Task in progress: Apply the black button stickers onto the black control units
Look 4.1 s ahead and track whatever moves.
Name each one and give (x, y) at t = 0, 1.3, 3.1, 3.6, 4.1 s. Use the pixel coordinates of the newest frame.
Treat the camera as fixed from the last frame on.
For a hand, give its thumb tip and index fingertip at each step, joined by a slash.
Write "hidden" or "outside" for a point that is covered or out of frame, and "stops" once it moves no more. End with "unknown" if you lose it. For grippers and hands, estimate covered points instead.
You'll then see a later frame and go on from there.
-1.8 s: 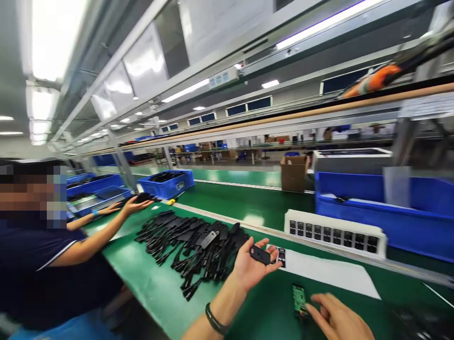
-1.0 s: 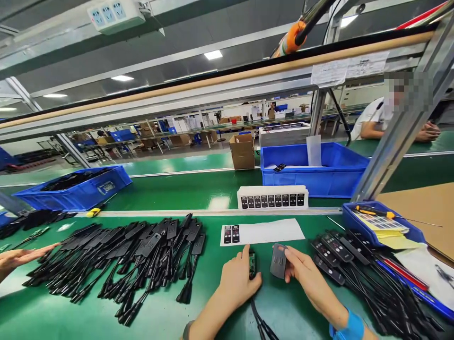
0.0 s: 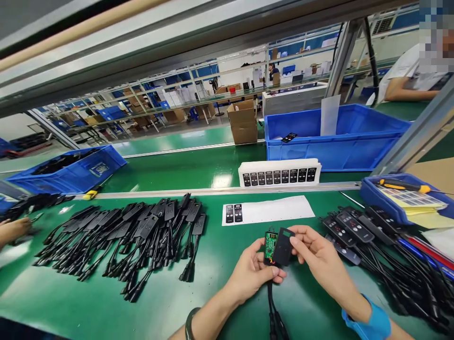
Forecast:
black control unit with cables: (271, 248) (263, 244) (257, 242) (257, 245) (260, 252)
black plastic cover: (283, 246) (263, 243) (256, 241) (257, 243) (260, 252)
left hand: (286, 269)/(277, 246) (275, 252)/(270, 239) (270, 251)/(265, 239) (266, 255)/(262, 224) (229, 225)/(237, 216)
right hand: (290, 237)/(286, 234) (277, 256)/(264, 243) unknown

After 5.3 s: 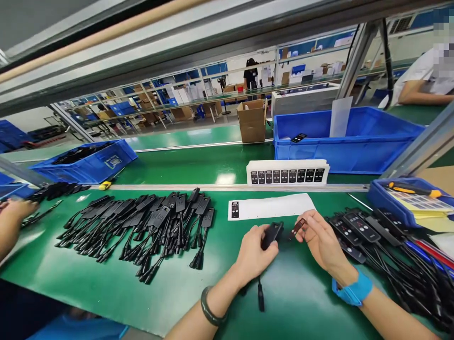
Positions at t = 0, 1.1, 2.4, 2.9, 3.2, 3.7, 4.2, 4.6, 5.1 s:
black control unit with cables: (271, 236) (287, 233) (289, 234) (289, 236) (283, 237) (283, 239) (283, 240) (283, 239) (287, 229)
black button sticker: (298, 228) (285, 246) (287, 249) (283, 247) (278, 245) (277, 246) (277, 247) (277, 246) (276, 232)
left hand: (278, 244)/(275, 234) (296, 264)/(289, 245) (295, 263)/(290, 245) (279, 244)/(287, 245) (274, 238)/(279, 239) (282, 250)/(283, 243) stops
right hand: (307, 218)/(303, 223) (285, 234)/(289, 238) (286, 239)/(290, 240) (281, 238)/(279, 230) (272, 276)/(272, 222) (281, 250)/(268, 226) (282, 255)/(268, 229) (280, 254)/(270, 225) (279, 245)/(274, 217)

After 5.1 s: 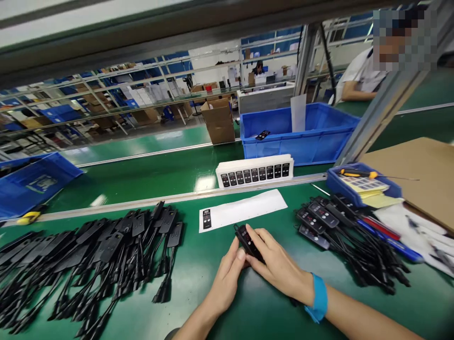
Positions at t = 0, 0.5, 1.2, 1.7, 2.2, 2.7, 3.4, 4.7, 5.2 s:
black control unit with cables: (248, 242) (308, 225) hidden hidden hidden hidden hidden hidden hidden
black button sticker: (206, 219) (206, 219) (206, 219) (209, 225) (199, 226) (257, 244) (261, 250) (260, 256) (254, 255)
black control unit with cables: (175, 234) (175, 234) (175, 234) (175, 234) (175, 234) (197, 224) (250, 247) (260, 256) (257, 255)
right hand: (251, 252)/(244, 222) (307, 209)/(298, 195) (211, 222)/(212, 214) (212, 222)/(212, 217) (213, 218)/(212, 220) (268, 234)/(267, 235) (263, 236)/(266, 237) (259, 243)/(261, 241) (253, 258)/(250, 234)

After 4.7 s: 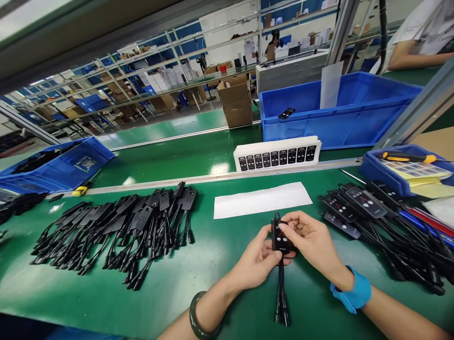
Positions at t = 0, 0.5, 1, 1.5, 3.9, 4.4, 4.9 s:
black button sticker: (281, 237) (275, 235) (270, 232) (270, 227) hidden hidden hidden
black control unit with cables: (280, 237) (276, 237) (270, 234) (270, 230) hidden hidden hidden
white sticker backing sheet: (262, 200) (262, 200) (262, 200) (262, 200) (271, 127) hidden hidden
white sheet of button stickers: hidden hidden hidden hidden (269, 158) (272, 156) (270, 143)
left hand: (290, 251)/(285, 230) (272, 233)/(278, 234) (275, 233)/(274, 226) (272, 231)/(271, 222) unknown
right hand: (280, 225)/(282, 223) (273, 238)/(270, 216) (274, 232)/(266, 214) (274, 231)/(264, 211) (289, 141)/(291, 153) (269, 140)/(272, 140) (269, 139)/(268, 143)

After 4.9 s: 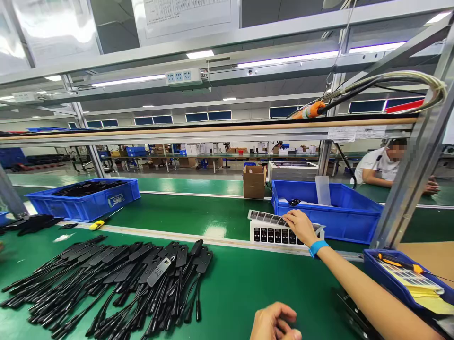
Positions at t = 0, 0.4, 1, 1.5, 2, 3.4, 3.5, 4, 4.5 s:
white sheet of button stickers: (285, 222) (274, 308) (270, 318) (270, 317) (270, 317) (264, 318) (264, 318) (264, 311) (261, 314)
left hand: (299, 332)/(294, 315) (270, 322)/(274, 325) (261, 333)/(267, 332) (261, 326)/(268, 332) (259, 326)/(266, 334) (247, 338)/outside (249, 338)/outside (228, 334)/outside (220, 331)/(226, 333)
right hand: (284, 218)/(283, 221) (275, 317)/(275, 328) (285, 329)/(281, 339) (290, 325)/(293, 334) (297, 312)/(300, 321) (289, 319)/(292, 325) (283, 328)/(286, 332) (259, 322)/(265, 325) (256, 318)/(261, 318)

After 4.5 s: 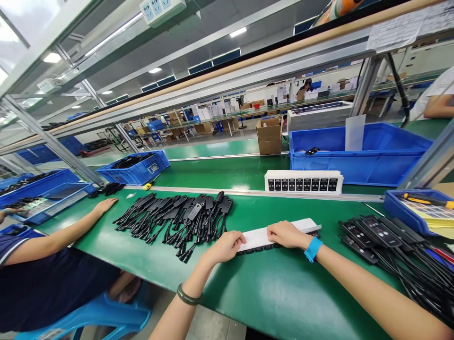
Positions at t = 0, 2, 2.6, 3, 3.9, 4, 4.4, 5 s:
white sheet of button stickers: (271, 236) (278, 232) (278, 214) (272, 213) (269, 206) stops
black button sticker: hidden hidden (315, 210) (307, 214) (300, 210) (305, 202) (306, 219) (294, 229)
left hand: (240, 243)/(245, 245) (238, 241)/(241, 241) (242, 201)/(241, 201) unknown

